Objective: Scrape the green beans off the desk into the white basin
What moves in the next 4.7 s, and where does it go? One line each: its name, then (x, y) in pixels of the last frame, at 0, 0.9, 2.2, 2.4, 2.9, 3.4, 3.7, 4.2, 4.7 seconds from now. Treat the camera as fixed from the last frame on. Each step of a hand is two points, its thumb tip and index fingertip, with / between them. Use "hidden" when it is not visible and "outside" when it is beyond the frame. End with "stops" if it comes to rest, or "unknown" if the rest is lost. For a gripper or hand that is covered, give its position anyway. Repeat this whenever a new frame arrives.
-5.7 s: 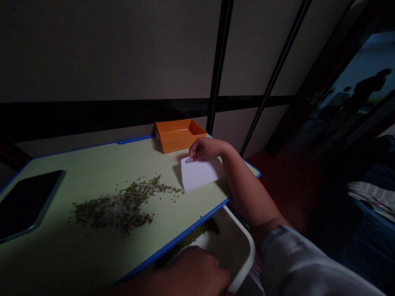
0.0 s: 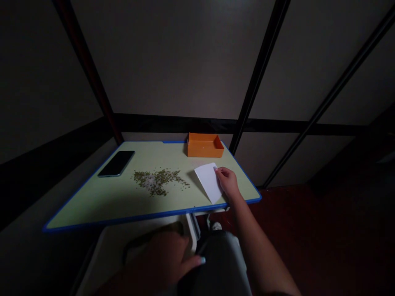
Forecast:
white plastic scraper: (209, 182) (216, 197) (211, 190) (210, 190) (208, 189) (206, 191) (207, 191) (200, 188) (189, 195)
white plastic basin: (141, 245) (153, 243) (150, 241) (149, 242) stops
left hand: (198, 255)/(186, 253) (200, 264)/(197, 259) (199, 262)/(196, 259) (198, 263)/(195, 258) (198, 264)/(197, 257) (199, 266)/(197, 258) (198, 266)/(197, 258) (197, 269)/(196, 260) (200, 267)/(193, 261)
right hand: (215, 168)/(214, 174) (212, 182)/(211, 184) (212, 174)/(215, 178) (209, 174)/(213, 178) (208, 173)/(212, 176) (206, 175)/(210, 178) (206, 174)/(210, 178) (200, 173)/(205, 175) (187, 180)/(191, 180)

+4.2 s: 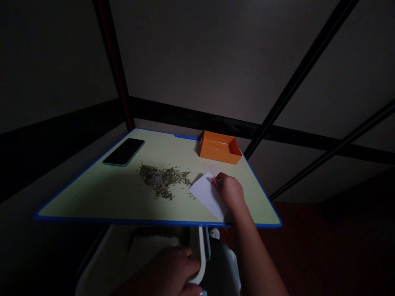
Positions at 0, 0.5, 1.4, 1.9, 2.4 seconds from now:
white plastic scraper: (209, 196) (197, 202) (208, 203) (220, 198) (219, 195)
white plastic basin: (145, 251) (146, 253) (147, 255) (154, 250) (155, 251)
left hand: outside/(196, 285) outside/(193, 286) outside/(191, 289) (204, 289)/(193, 282) (191, 285)/(183, 281)
right hand: (213, 179)/(216, 182) (197, 184)/(201, 185) (210, 185)/(212, 190) (227, 183)/(226, 188) (228, 181)/(227, 187)

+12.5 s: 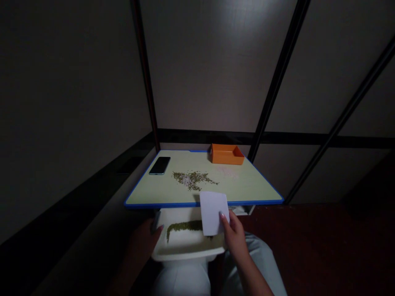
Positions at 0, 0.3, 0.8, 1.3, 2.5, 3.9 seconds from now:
white plastic scraper: (214, 212) (216, 212) (213, 217) (213, 220) (221, 217) (215, 213)
white plastic basin: (189, 234) (188, 237) (188, 235) (191, 237) (197, 235) (197, 226)
left hand: (158, 225)/(156, 224) (161, 221)/(155, 236) (164, 212)/(160, 220) (169, 212)/(168, 215) (176, 207)/(172, 197) unknown
right hand: (221, 214)/(218, 216) (223, 212)/(219, 210) (220, 213)/(215, 212) (222, 217)/(216, 215) (229, 219)/(223, 221) (223, 217)/(219, 221)

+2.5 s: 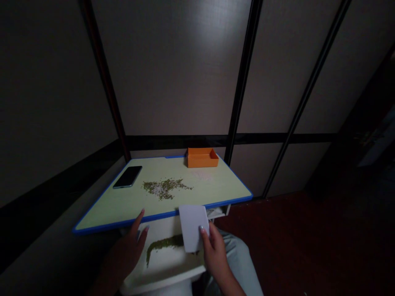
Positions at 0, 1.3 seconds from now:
white plastic basin: (168, 253) (168, 242)

